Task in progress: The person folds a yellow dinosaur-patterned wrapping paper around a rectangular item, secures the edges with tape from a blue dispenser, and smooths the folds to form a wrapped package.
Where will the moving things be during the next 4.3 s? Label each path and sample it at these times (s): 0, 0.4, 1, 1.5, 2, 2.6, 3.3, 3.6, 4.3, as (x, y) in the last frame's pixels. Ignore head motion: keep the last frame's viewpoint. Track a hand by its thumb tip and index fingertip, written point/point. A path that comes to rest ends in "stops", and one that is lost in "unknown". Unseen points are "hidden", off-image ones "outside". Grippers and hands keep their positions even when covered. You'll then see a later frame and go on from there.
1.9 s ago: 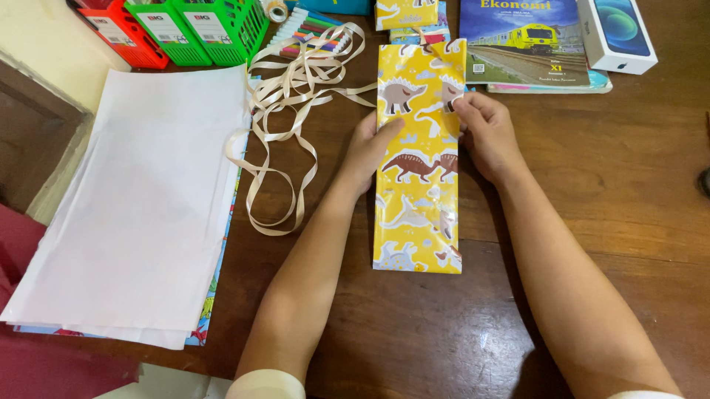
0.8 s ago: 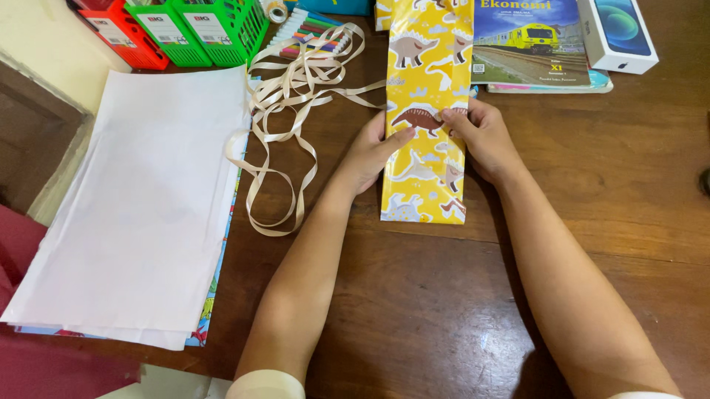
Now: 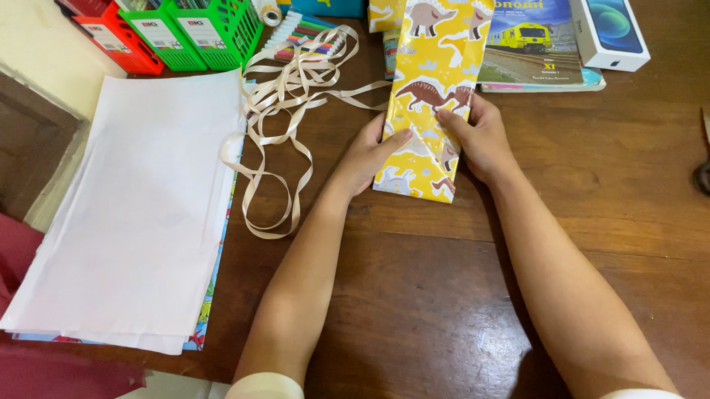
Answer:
yellow dinosaur-patterned wrapping paper package: (430, 94) (425, 86) (426, 75) (424, 64) (416, 58) (424, 56) (418, 59) (418, 67) (411, 95)
left hand: (410, 132)/(413, 113) (405, 127)/(408, 107) (406, 127)/(409, 109) (405, 125)/(404, 106) (399, 114)/(398, 102) (394, 112)/(386, 116) (389, 119)/(386, 104) (391, 124)/(390, 110) (395, 128)/(393, 112)
right hand: (440, 113)/(438, 100) (432, 126)/(432, 109) (424, 131)/(432, 95) (423, 133)/(428, 105) (424, 132)/(422, 112) (427, 127)/(426, 107) (427, 132)/(424, 114) (430, 124)/(423, 111) (426, 132)/(418, 125)

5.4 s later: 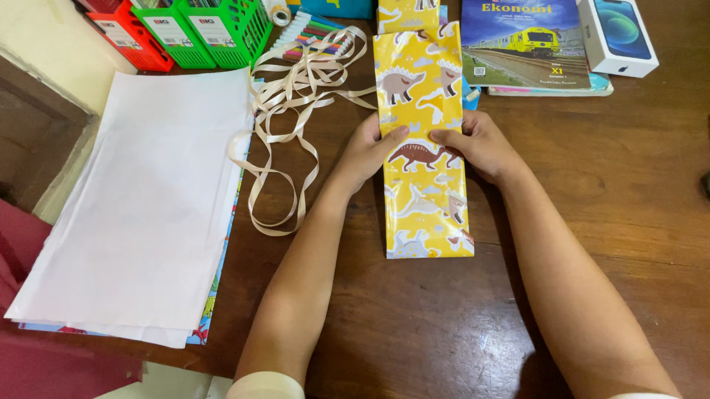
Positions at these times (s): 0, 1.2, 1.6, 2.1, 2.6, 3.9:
yellow dinosaur-patterned wrapping paper package: (423, 144) (428, 172) (430, 190) (430, 207) (433, 211) (434, 213)
left hand: (404, 130)/(408, 118) (404, 129)/(411, 125) (399, 124)/(410, 131) (400, 127)/(404, 142) (404, 130)/(387, 154) (400, 127)/(410, 126)
right hand: (434, 135)/(429, 129) (438, 133)/(430, 138) (438, 134)/(428, 136) (447, 108)/(430, 135) (461, 101)/(438, 111) (448, 102)/(442, 115)

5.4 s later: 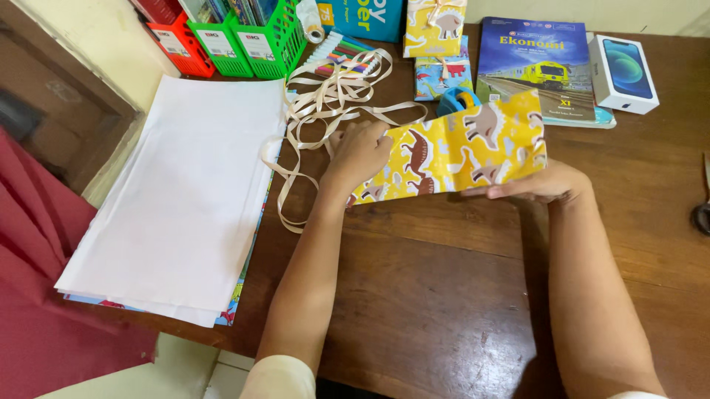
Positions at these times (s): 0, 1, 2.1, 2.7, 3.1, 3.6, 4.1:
yellow dinosaur-patterned wrapping paper package: (449, 152) (429, 217) (428, 189) (413, 187) (411, 188) (410, 188) (406, 178)
left hand: (385, 140)/(383, 139) (420, 159)/(422, 164) (374, 141)/(343, 126) (403, 189)/(391, 152) (399, 234)/(407, 209) (401, 249)/(404, 236) (409, 241)/(393, 252)
right hand: (492, 195)/(476, 151) (439, 193)/(432, 194) (443, 182)/(441, 178) (431, 200)/(428, 167) (453, 223)/(429, 208) (447, 227)/(432, 215) (432, 218)/(434, 213)

